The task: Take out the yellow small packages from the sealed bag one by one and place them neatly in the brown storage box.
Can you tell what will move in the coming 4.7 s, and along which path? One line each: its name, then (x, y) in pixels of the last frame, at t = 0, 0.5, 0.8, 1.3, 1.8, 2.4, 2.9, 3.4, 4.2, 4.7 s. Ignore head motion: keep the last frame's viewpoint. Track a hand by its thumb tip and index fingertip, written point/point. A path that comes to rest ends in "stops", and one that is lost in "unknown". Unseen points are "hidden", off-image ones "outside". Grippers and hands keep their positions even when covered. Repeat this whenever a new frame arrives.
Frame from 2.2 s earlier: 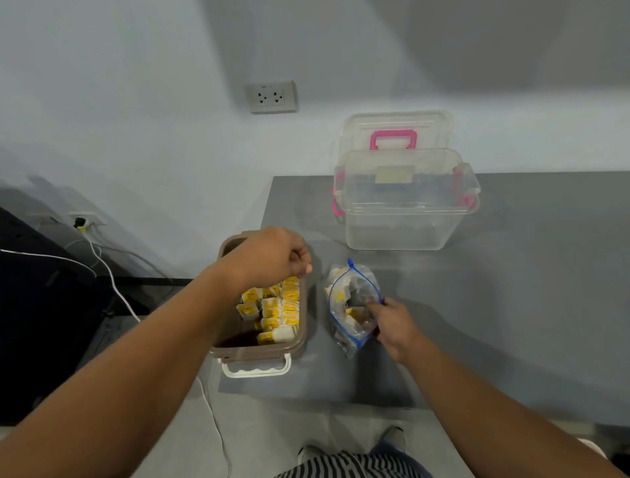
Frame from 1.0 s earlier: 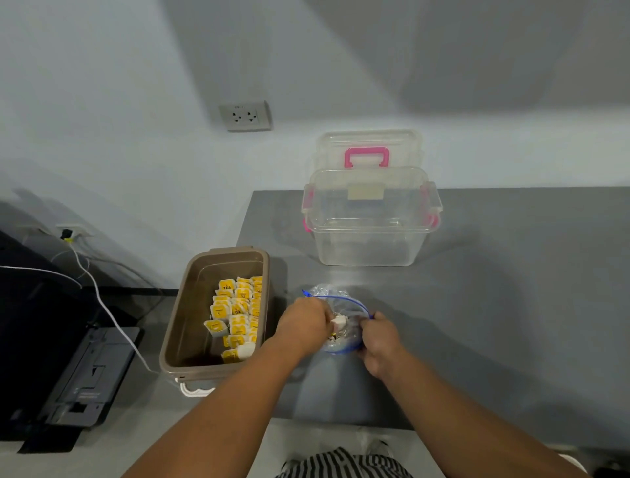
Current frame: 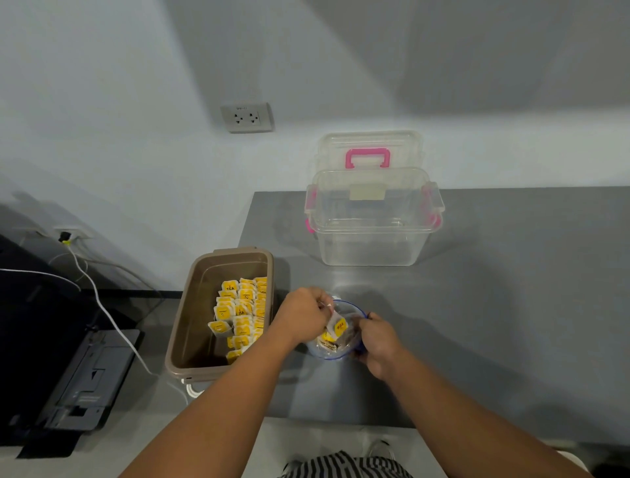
clear zip bag with blue seal: (337, 330) (335, 324) (336, 322) (339, 318) (324, 313) (318, 319) stops
yellow and white tea packet: (338, 326) (340, 334) (342, 335) (340, 314) (272, 267) hidden hidden hidden hidden hidden
left hand: (326, 309)/(333, 308) (334, 318)/(340, 317) (338, 335)/(353, 322) (339, 311)/(338, 307) (270, 266)/(265, 266) (209, 325)/(211, 327) (215, 313)/(214, 317) (216, 308)/(215, 312) (216, 304)/(216, 307) (297, 287)/(296, 287)
right hand: (352, 325)/(348, 321) (354, 325)/(350, 321) (355, 323)/(353, 318) (354, 319)/(351, 318) (347, 311)/(344, 312) (343, 316)/(337, 315) (343, 317)/(336, 316) (343, 319)/(336, 317) (341, 319)/(336, 319) (342, 318)/(336, 322)

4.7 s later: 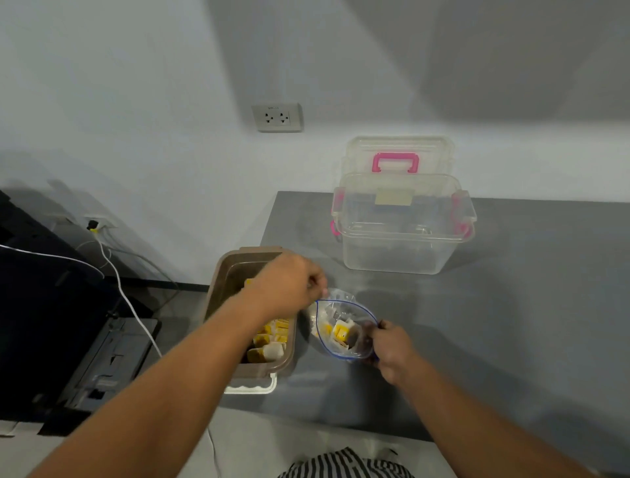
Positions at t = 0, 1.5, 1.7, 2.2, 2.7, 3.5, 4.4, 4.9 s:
clear zip bag with blue seal: (343, 324) (346, 324) (344, 322) (338, 322) (338, 327) (336, 328) (369, 333) (370, 336)
yellow and white tea packet: hidden (337, 287) (286, 266) hidden hidden hidden hidden hidden
left hand: (325, 289)/(323, 290) (330, 286)/(333, 282) (285, 264)/(286, 257) (233, 312)/(238, 317) (237, 310)/(238, 315) (239, 317)/(241, 309) (366, 331)/(363, 330) (368, 330)/(371, 327)
right hand: (364, 324)/(358, 327) (370, 318)/(362, 323) (366, 318)/(359, 321) (359, 323)/(353, 321) (359, 328)/(354, 325) (357, 333)/(353, 333) (380, 320)/(373, 319) (384, 319)/(378, 327)

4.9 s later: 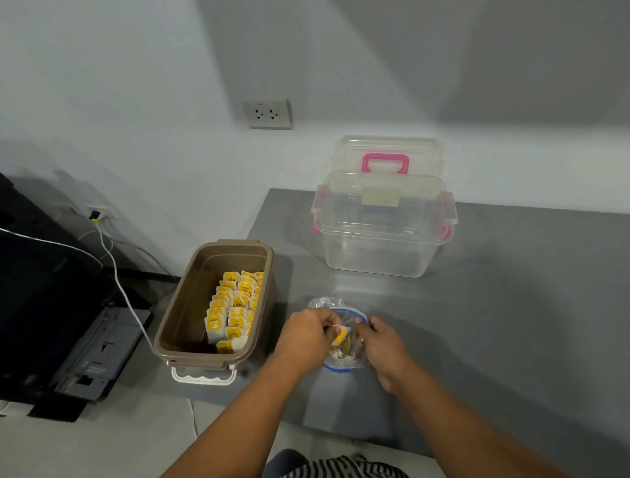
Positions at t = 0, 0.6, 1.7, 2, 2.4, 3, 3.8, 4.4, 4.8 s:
clear zip bag with blue seal: (341, 335) (318, 325) (297, 318) (297, 318) (292, 320) (309, 332) (335, 345) (335, 338) (327, 334)
yellow and white tea packet: (341, 336) (291, 285) hidden hidden hidden hidden hidden hidden hidden
yellow and white tea packet: hidden hidden hidden hidden hidden hidden hidden (333, 331) (325, 318)
left hand: (337, 329)/(340, 326) (286, 282)/(287, 275) (215, 316)/(215, 313) (218, 316)/(219, 311) (217, 312)/(212, 306) (308, 306)/(310, 305) (321, 348)/(327, 348) (325, 315)/(337, 318) (324, 308)/(329, 306)
right hand: (356, 319)/(349, 327) (348, 308)/(340, 310) (330, 311)/(323, 316) (328, 312)/(320, 315) (326, 316)/(318, 322) (336, 319)/(330, 320) (353, 326)/(343, 326) (355, 319)/(345, 323) (349, 314)/(342, 318)

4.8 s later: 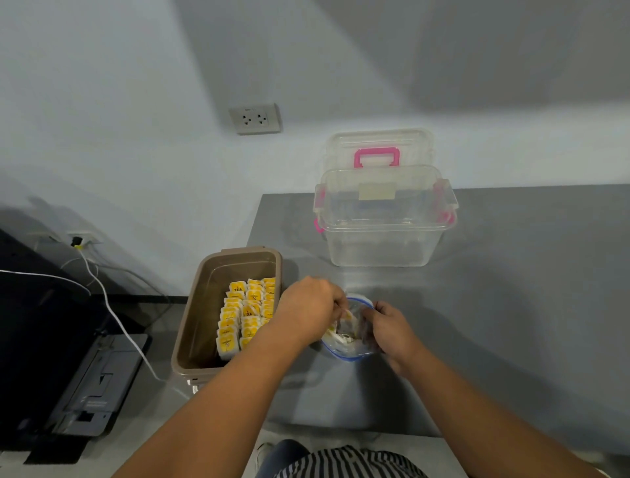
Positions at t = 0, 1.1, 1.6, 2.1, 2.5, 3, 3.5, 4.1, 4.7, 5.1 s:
clear zip bag with blue seal: (350, 330) (331, 313) (330, 310) (306, 293) stops
left hand: (342, 305)/(346, 303) (216, 343)/(217, 347) (226, 340)/(229, 338) (197, 294)/(192, 284) (180, 325)/(186, 320) (179, 325)/(188, 322) (180, 324)/(190, 323) stops
right hand: (364, 309)/(358, 314) (356, 305)/(350, 309) (355, 299)/(353, 302) (257, 281)/(263, 268) (215, 347)/(221, 324) (220, 357)/(229, 325) (224, 349)/(228, 318) (230, 332)/(233, 305) stops

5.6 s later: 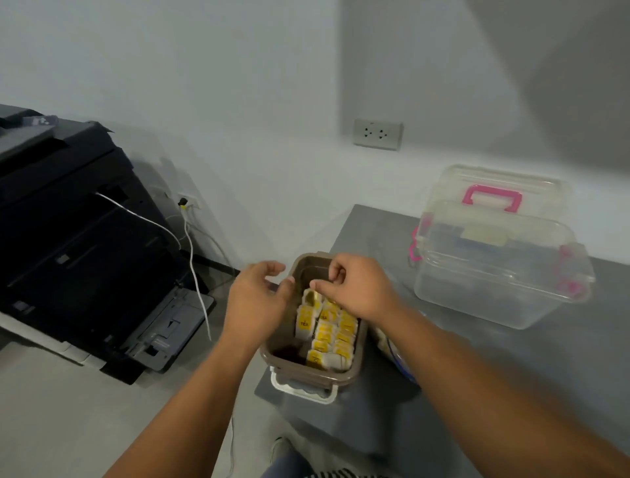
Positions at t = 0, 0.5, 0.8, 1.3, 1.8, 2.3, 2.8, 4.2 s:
clear zip bag with blue seal: (392, 352) (392, 352) (412, 349) (421, 357) (432, 366) (423, 365) (398, 354) (394, 354)
yellow and white tea packet: hidden hidden hidden hidden hidden (447, 355) (429, 314) hidden
left hand: (290, 277)/(283, 267) (427, 324)/(429, 317) (420, 355)/(408, 345) (432, 364)/(428, 358) (444, 357)/(452, 345) (444, 346)/(444, 347) (417, 309)/(423, 309) (309, 303)/(303, 309)
right hand: (311, 285)/(334, 284) (441, 334)/(458, 330) (435, 352)/(451, 369) (455, 366)/(449, 359) (458, 358)/(445, 354) (450, 349)/(442, 350) (438, 346)/(436, 351) (432, 350)/(417, 352)

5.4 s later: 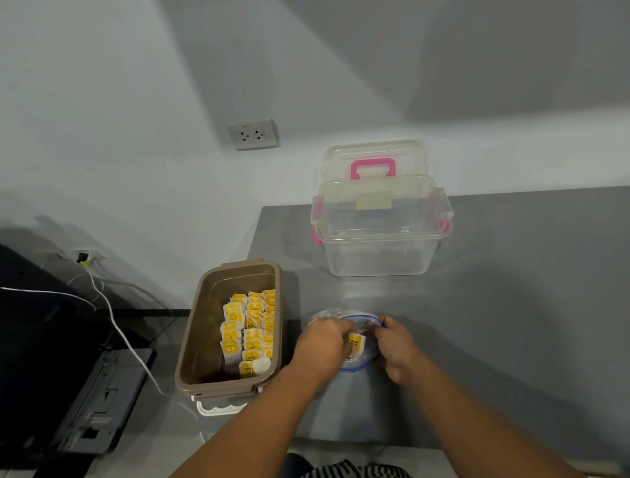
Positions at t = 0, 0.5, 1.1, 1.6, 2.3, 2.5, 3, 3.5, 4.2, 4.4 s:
clear zip bag with blue seal: (351, 340) (353, 339) (347, 334) (328, 332) (325, 333) (325, 333) (324, 333) (324, 334) (343, 341) (342, 341)
yellow and white tea packet: (355, 342) (353, 346) (345, 312) (315, 283) hidden hidden hidden hidden hidden hidden
left hand: (352, 344)/(359, 329) (351, 340)/(355, 329) (336, 304)/(339, 304) (304, 273)/(305, 273) (224, 336)/(223, 343) (224, 338)/(219, 345) (227, 324)/(223, 331) (242, 305)/(232, 315) (333, 334)/(325, 335) (327, 335)/(323, 338)
right hand: (369, 335)/(363, 328) (364, 331)/(361, 327) (361, 318)/(358, 318) (357, 310)/(353, 314) (348, 307)/(343, 317) (348, 307)/(342, 317) (348, 307)/(341, 317) (349, 308)/(341, 320) (356, 316)/(349, 327) (357, 315)/(348, 325)

